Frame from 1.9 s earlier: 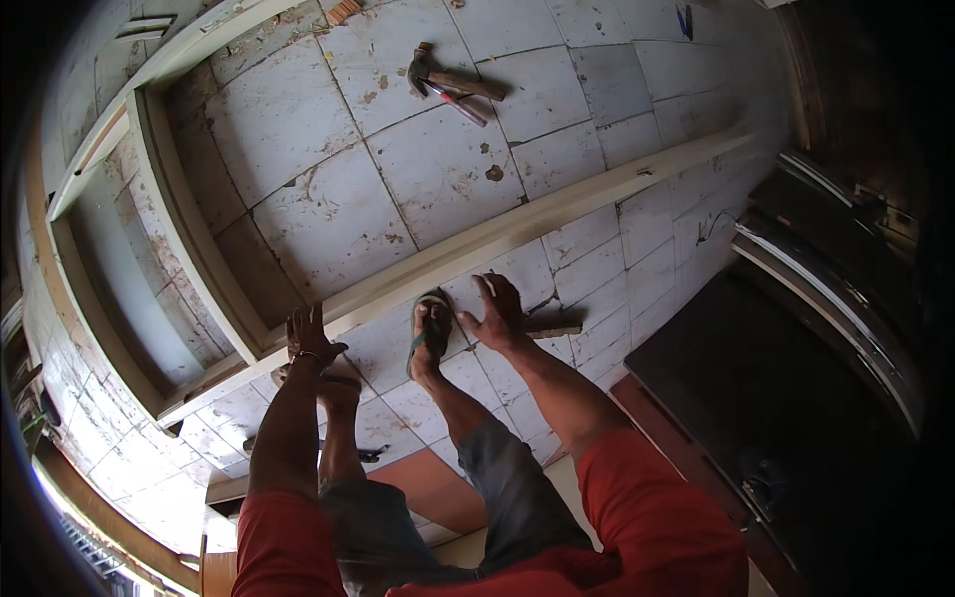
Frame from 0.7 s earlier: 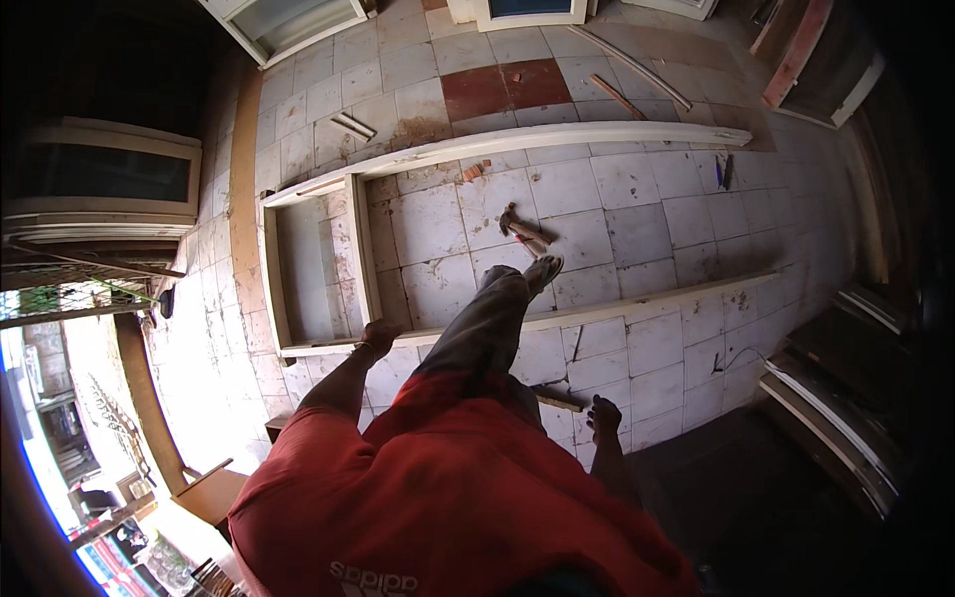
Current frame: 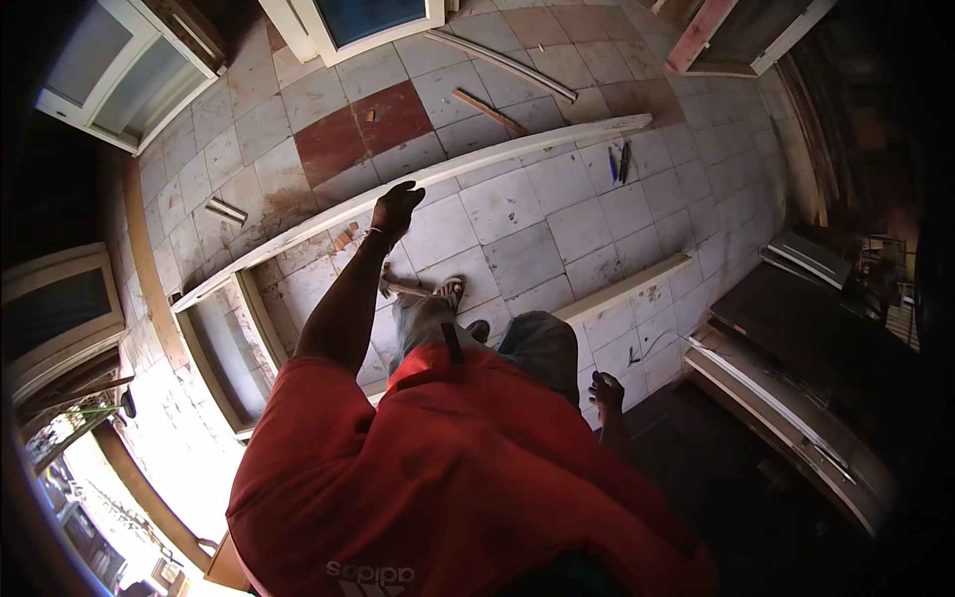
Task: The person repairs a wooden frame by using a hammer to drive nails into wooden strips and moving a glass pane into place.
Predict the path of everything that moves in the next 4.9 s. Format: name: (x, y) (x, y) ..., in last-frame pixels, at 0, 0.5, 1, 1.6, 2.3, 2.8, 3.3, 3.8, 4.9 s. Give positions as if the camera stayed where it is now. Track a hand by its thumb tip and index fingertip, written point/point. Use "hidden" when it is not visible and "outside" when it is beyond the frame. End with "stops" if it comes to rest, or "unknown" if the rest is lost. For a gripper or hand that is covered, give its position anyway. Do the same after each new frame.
short white and brown wooden strip: (489, 112) (489, 112) (489, 112) (489, 112) (477, 96) (496, 99) (502, 84) (528, 99) (722, 187)
bunch of long wooden strips: (504, 63) (504, 63) (504, 63) (504, 63) (504, 63) (497, 63) (493, 70) (539, 58) (728, 166)
left hand: (419, 194)/(416, 188) (411, 323)/(403, 327) (519, 174)/(510, 175) (509, 126)/(496, 132) (494, 96)/(486, 98) (498, 97)/(498, 97) (512, 85)/(510, 85) (542, 102)/(538, 103) (559, 116)/(540, 124)
right hand: (595, 372)/(599, 372) (638, 275)/(638, 279) (627, 139)/(632, 139) (567, 140)/(559, 117) (567, 138)/(557, 135) (551, 106)/(555, 83) (540, 104)/(540, 98) (577, 98)/(578, 100) (708, 224)/(716, 224)

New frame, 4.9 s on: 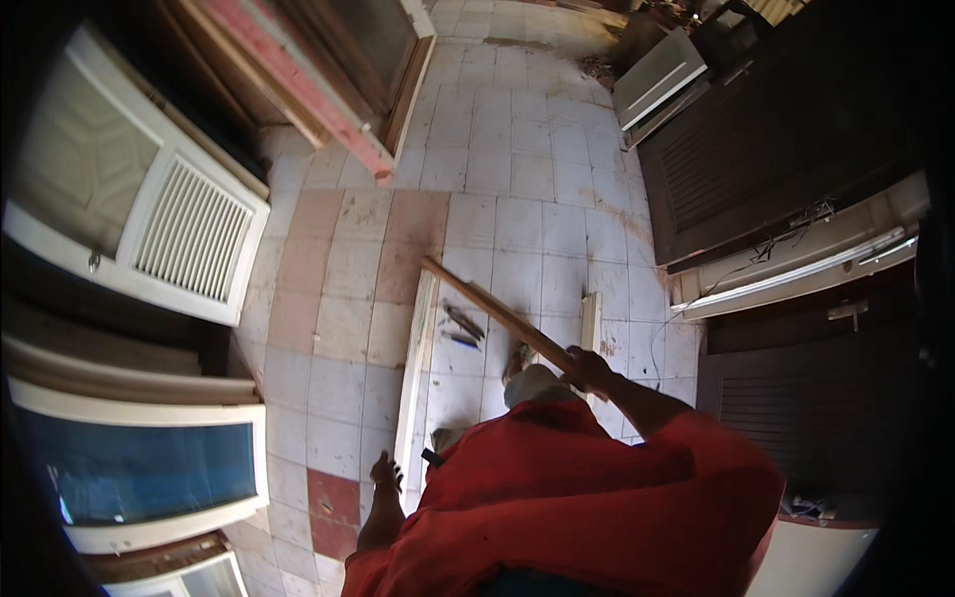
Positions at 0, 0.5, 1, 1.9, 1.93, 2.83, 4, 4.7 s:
short white and brown wooden strip: (530, 334) (614, 255) (616, 165) (617, 43) (620, 41) (625, 19) hidden hidden
bunch of long wooden strips: (507, 319) (637, 178) (622, 71) outside outside outside hidden hidden
left hand: (383, 450)/(386, 455) (420, 307)/(418, 312) (441, 232)/(441, 240) (487, 74)/(485, 83) (489, 79)/(487, 88) outside outside (625, 41)/(624, 43)
right hand: (561, 382)/(568, 353) (614, 284)/(618, 292) (615, 176)/(616, 186) (620, 47)/(617, 49) (620, 44)/(617, 46) (641, 25)/(639, 25) (617, 43)/(620, 48) (549, 53)/(542, 58)

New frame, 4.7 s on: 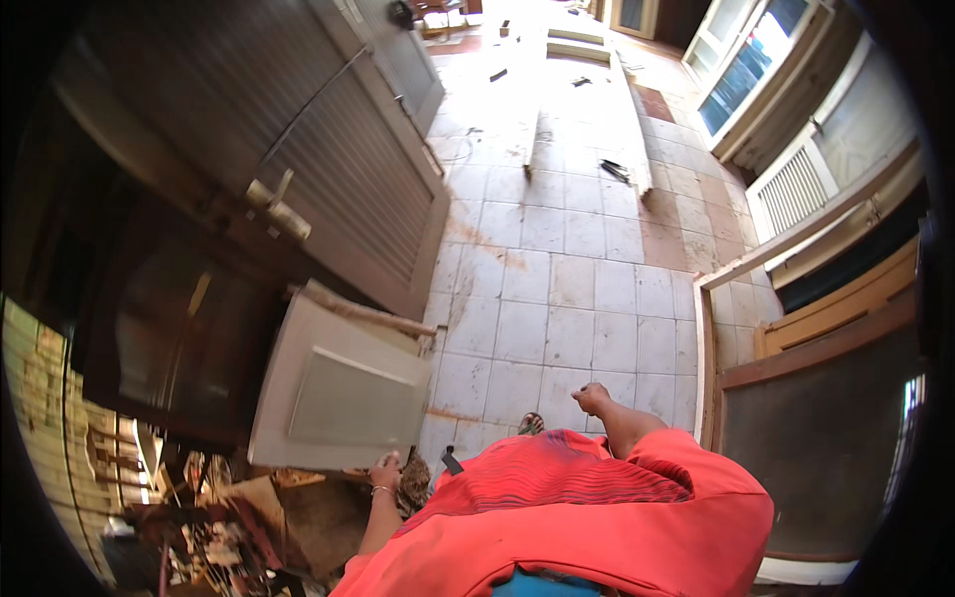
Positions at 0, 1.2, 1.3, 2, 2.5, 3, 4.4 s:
left hand: (395, 452)/(395, 453) (491, 136)/(488, 142) (469, 159)/(465, 166) (444, 102)/(440, 109) (439, 79)/(439, 83) (453, 58)/(453, 62) (494, 6)/(492, 9)
right hand: (573, 396)/(581, 393) (619, 247)/(621, 251) (608, 217)/(609, 223) (540, 86)/(547, 92) (543, 88)/(544, 91) (515, 36)/(521, 41) (541, 15)/(542, 19)

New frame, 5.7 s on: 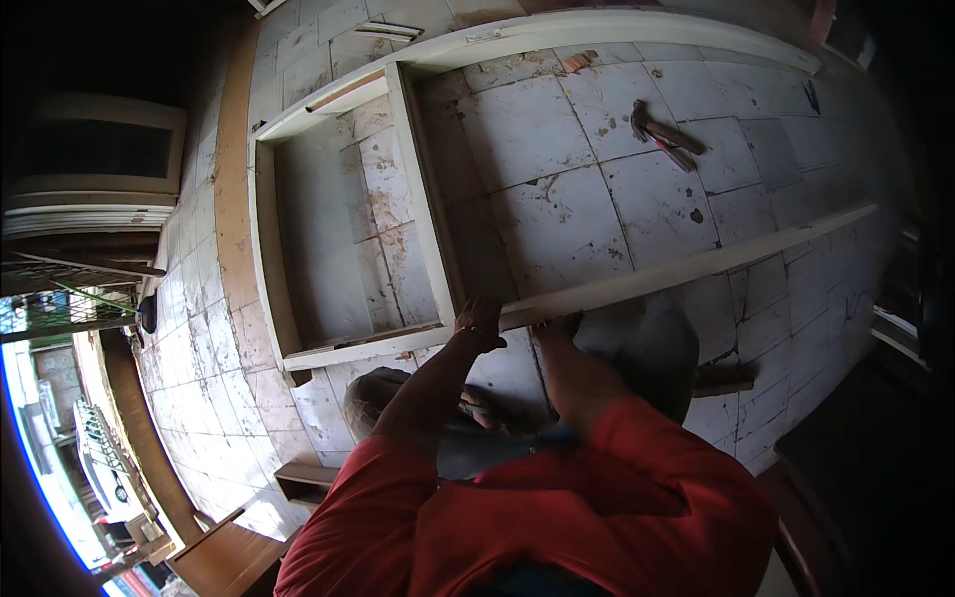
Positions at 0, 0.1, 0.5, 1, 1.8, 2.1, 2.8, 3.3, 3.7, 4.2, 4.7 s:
large white wooden door frame: (492, 201) (490, 202) (501, 199) (500, 196) (444, 263) (277, 90) outside outside outside outside outside
left hand: (506, 346)/(498, 302) (505, 336)/(497, 308) (498, 332)/(497, 315) (488, 336)/(489, 313) (500, 516)/(406, 416) (170, 145)/(131, 61) unknown
right hand: (581, 310)/(557, 307) (579, 307)/(556, 300) (585, 300)/(565, 280) (588, 298)/(568, 271) (780, 277)/(693, 252) (753, 7)/(650, 20) unknown

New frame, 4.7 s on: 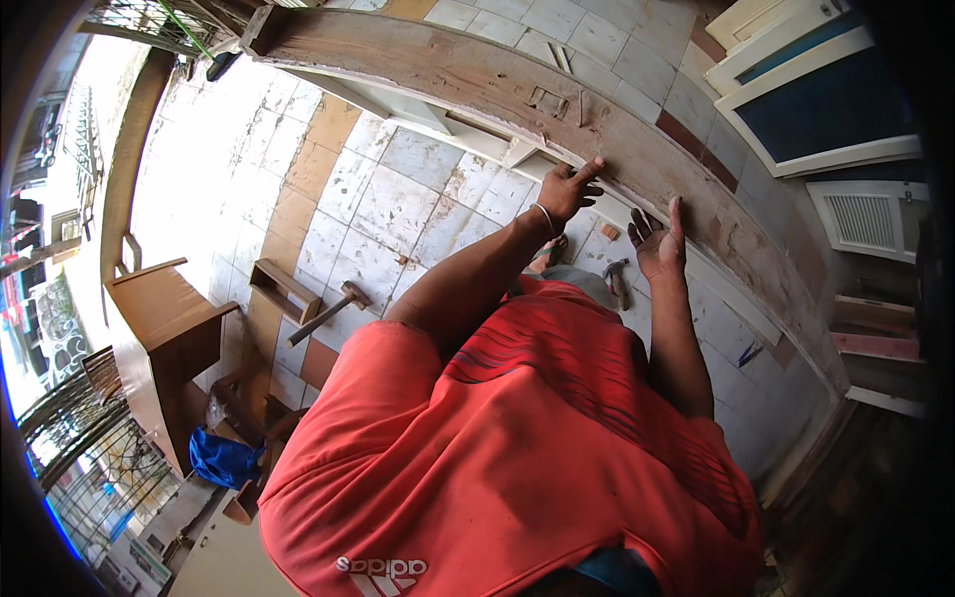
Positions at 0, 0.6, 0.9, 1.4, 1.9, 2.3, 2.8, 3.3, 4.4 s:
large white wooden door frame: (619, 164) (618, 170) (630, 194) (653, 202) (689, 209) (779, 308) (803, 318) (797, 293) (819, 323)
left hand: (600, 161)/(593, 174) (596, 179)/(605, 151) (589, 169)/(595, 145) (566, 126)/(582, 129) (554, 123)/(530, 117) (788, 320)/(809, 296) (798, 305)/(815, 284) (816, 273)/(804, 257) (797, 261)/(792, 250)
right hand: (678, 200)/(653, 198) (657, 356)/(648, 358) (576, 437)/(566, 440) (624, 400)/(620, 402) (793, 350)/(776, 338) (796, 328)/(785, 329) (801, 357)/(783, 347) (825, 377)/(810, 367) (836, 368)/(829, 363)

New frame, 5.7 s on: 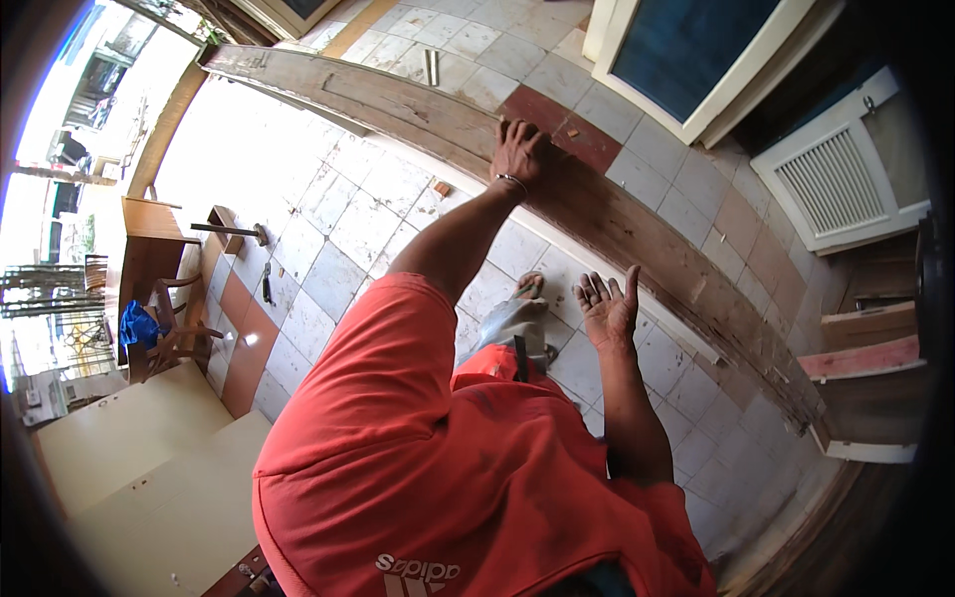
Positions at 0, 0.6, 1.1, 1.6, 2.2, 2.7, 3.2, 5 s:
large white wooden door frame: (522, 164) (374, 144) (334, 175) (318, 241) (342, 304) (302, 206) (346, 135) (557, 227)
left hand: (546, 153)/(550, 135) (293, 130)/(325, 141) (280, 166)/(309, 161) (253, 226)/(286, 222) (256, 225)/(279, 223) (302, 197)/(309, 200) (379, 105)/(385, 109) (539, 163)/(536, 141)
right hand: (638, 270)/(610, 280) (607, 257)/(602, 253) (557, 324)/(571, 319) (526, 422)/(532, 393) (526, 445)/(531, 423) (500, 359)/(510, 345) (582, 231)/(583, 227) (553, 204)/(548, 209)

